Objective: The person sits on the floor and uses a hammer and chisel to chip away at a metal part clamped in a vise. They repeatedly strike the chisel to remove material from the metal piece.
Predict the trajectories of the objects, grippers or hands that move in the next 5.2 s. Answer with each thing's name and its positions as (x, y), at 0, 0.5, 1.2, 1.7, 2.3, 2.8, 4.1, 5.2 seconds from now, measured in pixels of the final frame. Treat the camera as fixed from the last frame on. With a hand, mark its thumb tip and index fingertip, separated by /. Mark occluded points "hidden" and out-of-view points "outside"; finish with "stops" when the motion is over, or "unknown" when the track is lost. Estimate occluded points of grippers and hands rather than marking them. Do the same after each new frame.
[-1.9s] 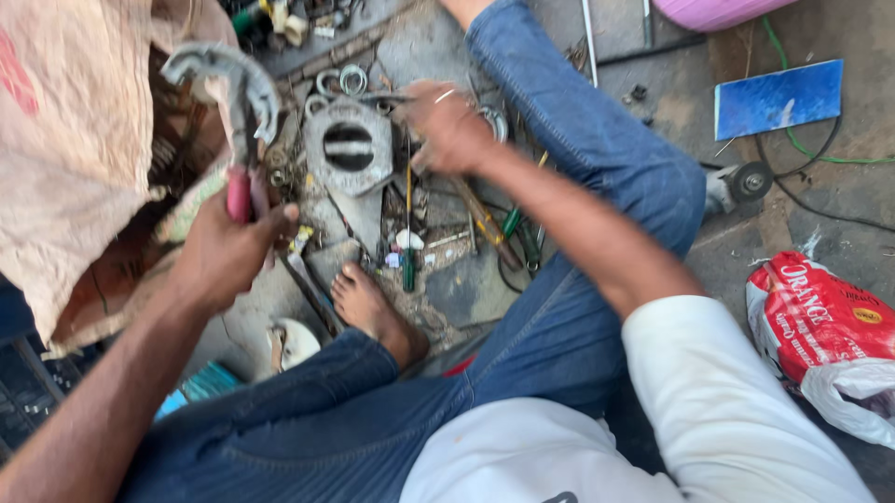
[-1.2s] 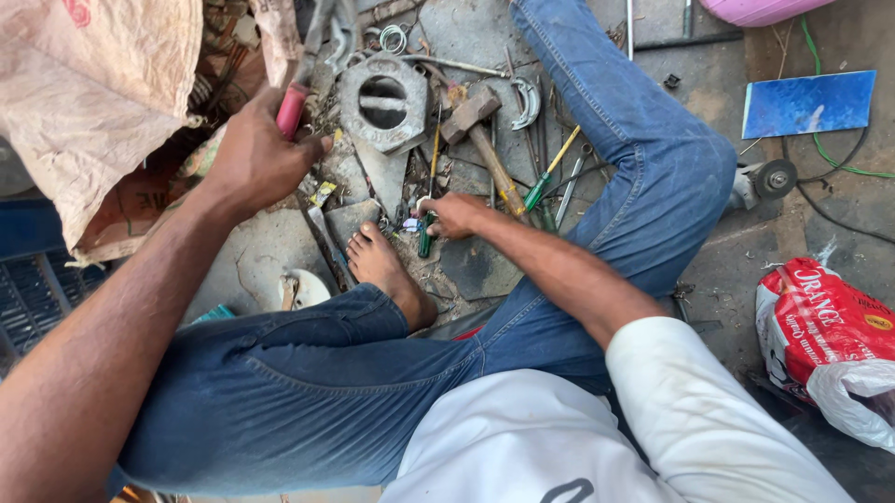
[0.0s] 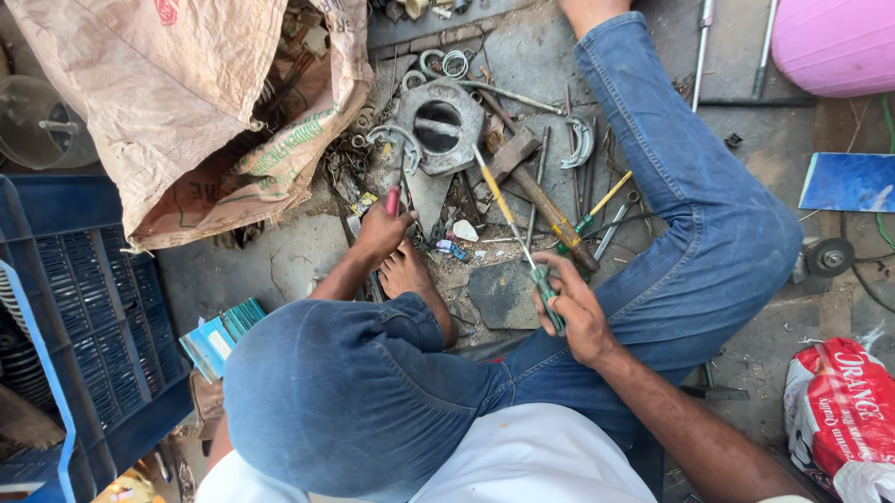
yellow screwdriver with dark green handle: (515, 231) (471, 223) (469, 208) (469, 152) (436, 201) (443, 203) (441, 190) (426, 170)
right hand: (548, 294)/(532, 256) (501, 281)/(492, 247) (499, 263)/(489, 232) (514, 159)/(495, 152) (477, 243)/(477, 210) (489, 264)/(484, 233) (486, 248)/(480, 218) (448, 231)/(450, 197)

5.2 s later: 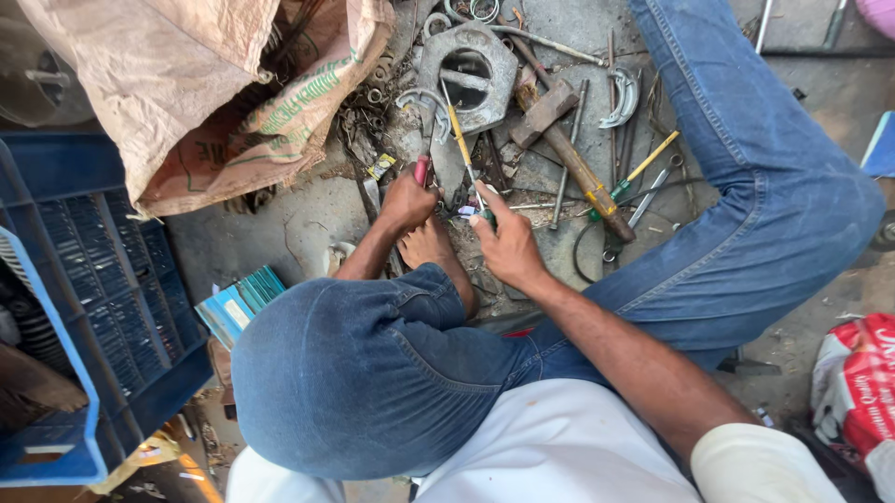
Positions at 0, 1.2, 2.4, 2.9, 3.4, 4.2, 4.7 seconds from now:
red-handled pliers: (425, 158) (412, 162) (425, 168) (424, 160) (424, 168) (412, 155) (354, 115)
curved metal brake shoe: (431, 99) (423, 108) (442, 113) (441, 105) (443, 114) (432, 99) (378, 31)
yellow screwdriver with dark green handle: (466, 158) (627, 73) (660, 117) stops
wooden-handled hammer: (565, 149) (565, 149) (565, 127) (511, 109) (497, 144) (501, 126) (555, 149)
left hand: (435, 189)/(419, 181) (426, 195)/(413, 194) (423, 200)/(415, 201) (419, 196)/(417, 193) (422, 193)/(417, 186) (408, 189)/(406, 177) (391, 182)/(364, 168)
right hand: (472, 211)/(476, 173) (618, 156)/(641, 123) (549, 191)/(559, 171) (519, 154)/(529, 165) (510, 162)/(524, 160) (512, 168)/(530, 163) (532, 162)/(539, 174)

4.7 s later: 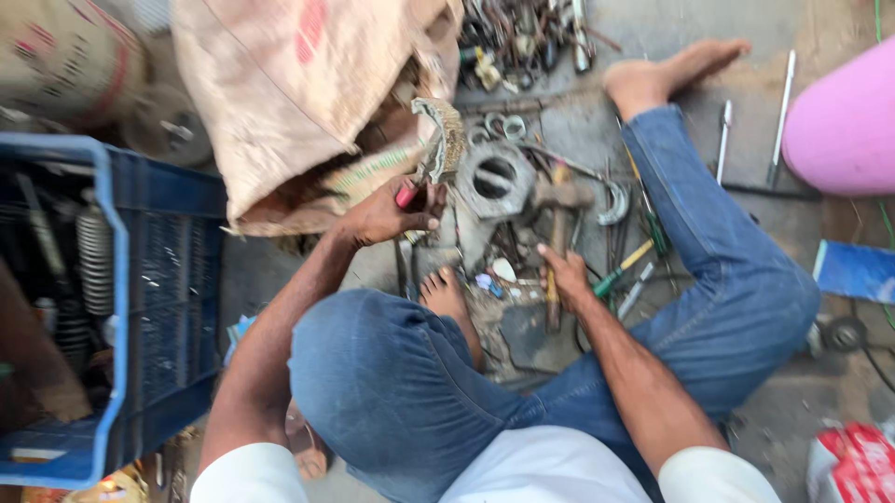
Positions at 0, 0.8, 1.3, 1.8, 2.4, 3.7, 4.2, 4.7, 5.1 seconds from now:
red-handled pliers: (418, 179) (475, 160) (466, 160) (470, 166) (476, 164) (460, 171) (455, 181) (454, 183) (448, 172)
curved metal brake shoe: (445, 129) (528, 72) (506, 80) (514, 91) (519, 86) (517, 106) (502, 125) (499, 142) (492, 114)
yellow screwdriver with bright green handle: (628, 263) (628, 263) (627, 270) (620, 275) (587, 269) (593, 274) (609, 235) (618, 236) (591, 221)
wooden-handled hammer: (559, 231) (550, 275) stops
left hand: (436, 229)/(418, 216) (497, 216)/(472, 195) (454, 150)/(477, 169) (454, 147)/(479, 180) (495, 188)/(487, 195) (459, 209)/(452, 173) (476, 244)/(472, 219) (466, 232)/(465, 212) (461, 219)/(451, 193)
right hand: (541, 248)/(546, 259) (561, 265)/(579, 267) (599, 271)/(607, 268) (594, 284)/(609, 269) (570, 333)/(581, 295) (600, 369)/(610, 313) (609, 337)/(631, 285) (611, 319)/(626, 276) (591, 251)/(598, 245)

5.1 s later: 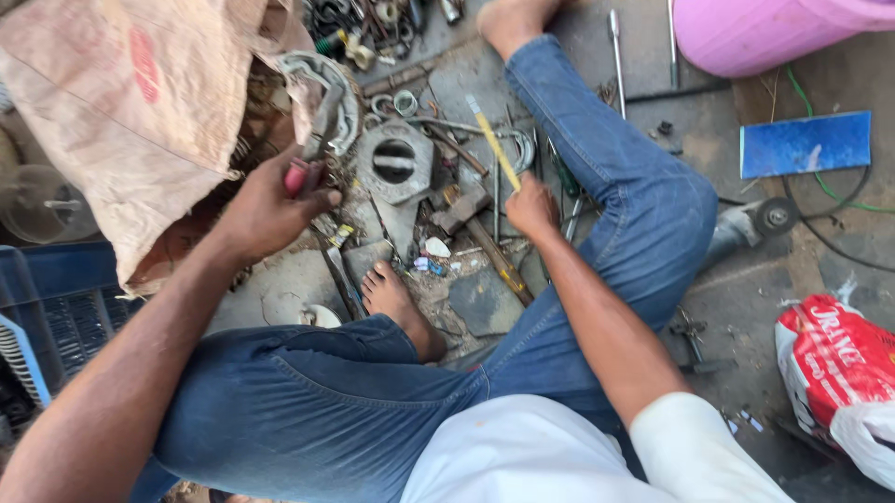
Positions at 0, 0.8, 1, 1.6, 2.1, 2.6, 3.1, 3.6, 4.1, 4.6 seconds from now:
red-handled pliers: (309, 154) (297, 138) (282, 143) (348, 219) (370, 232) (371, 231) (372, 231) (367, 225) (372, 227) (375, 223)
curved metal brake shoe: (333, 80) (325, 76) (300, 73) (349, 173) (374, 193) (377, 193) (376, 194) (370, 185) (375, 191) (377, 184)
yellow screwdriver with bright green handle: (503, 161) (522, 149) stops
blue-grey steel chisel: hidden (347, 277) (338, 278) (442, 202) (443, 178) (409, 106) (390, 123) (410, 116) (408, 141) (401, 148)
left hand: (339, 199)/(324, 175) (329, 174)/(313, 162) (316, 180)/(300, 173) (365, 236)/(352, 231) (375, 243)/(369, 240) (381, 244)/(371, 243) (383, 244)/(372, 244) (381, 239)/(367, 243) (382, 240)/(374, 240) (383, 236)/(374, 234)
right hand: (514, 191)/(521, 182) (356, 296)/(356, 294) (372, 295)/(364, 294) (447, 228)/(433, 216) (428, 184)/(429, 173) (387, 116)/(399, 111) (375, 126)/(382, 117) (388, 126)/(396, 121) (388, 151)/(402, 140) (383, 154)/(386, 152)

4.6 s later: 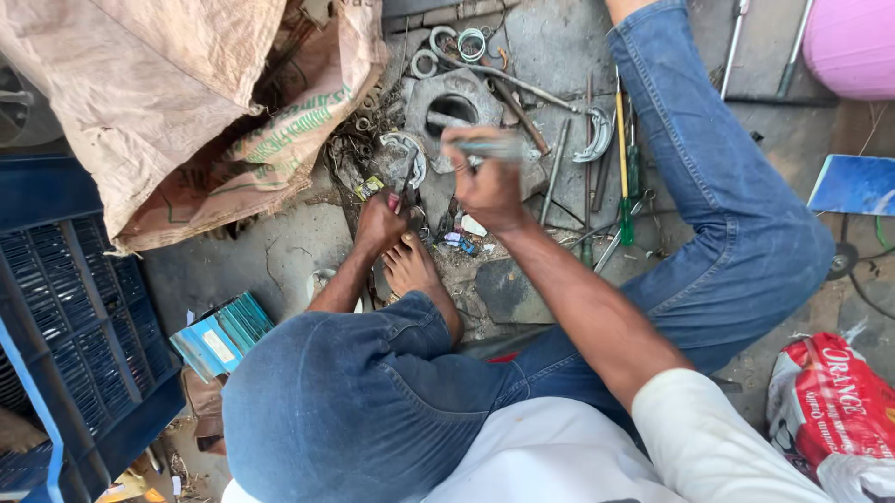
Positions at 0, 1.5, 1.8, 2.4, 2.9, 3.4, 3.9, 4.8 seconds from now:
red-handled pliers: (401, 193) (415, 231) (424, 234) (433, 231) (444, 224) (444, 209) (443, 211) (459, 205)
curved metal brake shoe: (411, 147) (413, 177) (425, 189) (447, 172) (460, 171) (460, 161) (452, 165) (470, 159)
blue-grey steel chisel: (480, 144) (522, 182) (462, 198) (531, 189) (530, 212) (516, 209) (490, 174) (515, 151)
left hand: (409, 210)/(397, 205) (431, 231)/(436, 234) (440, 241)/(439, 236) (423, 220)/(461, 237) (434, 209)/(462, 217) (461, 232)/(453, 220) (464, 220)/(462, 215) (470, 223)/(468, 216)
right hand: (456, 148)/(458, 144) (508, 185)/(527, 173) (444, 199)/(446, 182) (514, 191)/(535, 178) (514, 212)/(538, 200) (496, 210)/(515, 196) (472, 164)/(478, 148) (483, 149)/(487, 135)

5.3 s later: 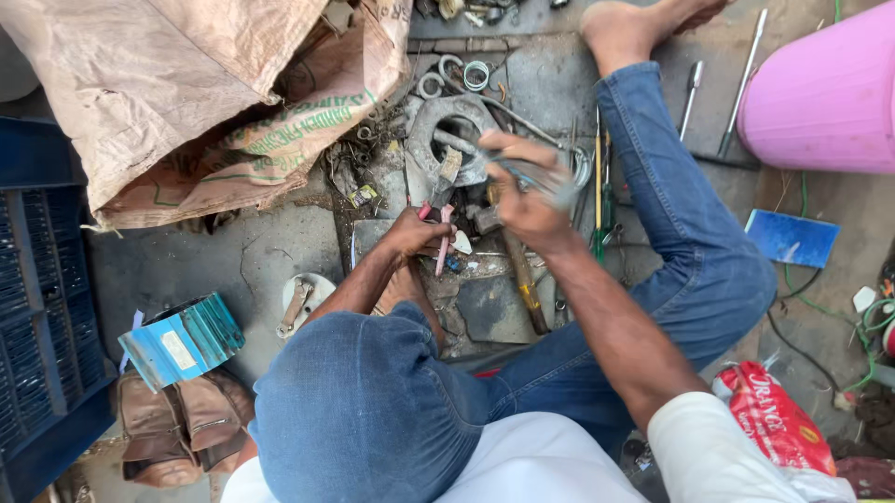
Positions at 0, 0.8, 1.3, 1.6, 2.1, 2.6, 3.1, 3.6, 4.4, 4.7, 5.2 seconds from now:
red-handled pliers: (435, 208) (441, 237) (445, 219) (445, 211) (439, 211) (440, 219) (435, 215) (424, 221) (415, 210) (414, 195) (409, 202)
curved metal brake shoe: (450, 165) (458, 196) (463, 177) (464, 168) (456, 169) (459, 178) (456, 172) (449, 185) (448, 176) (447, 161) (441, 169)
blue-grey steel chisel: (520, 172) (499, 221) (527, 175) (510, 179) (513, 162) (503, 193) (532, 182) (517, 173) (518, 169) (591, 134) (588, 146)
left hand: (452, 230)/(450, 229) (461, 238)/(452, 230) (457, 236)/(455, 232) (458, 236)/(454, 235) (456, 230)/(454, 228) (452, 230)/(449, 218) (445, 236)/(434, 226) (437, 242)/(425, 220) (426, 223)/(404, 201) (416, 221)/(399, 201) (416, 231)/(399, 207)
right hand: (496, 176)/(512, 163) (490, 201)/(486, 179) (494, 172)/(505, 157) (482, 177)/(492, 161) (480, 163)/(485, 152) (492, 174)/(490, 157) (501, 177)/(506, 163) (495, 169)/(508, 158) (519, 138)/(510, 164) (580, 117)/(563, 149) (561, 130)/(551, 157)

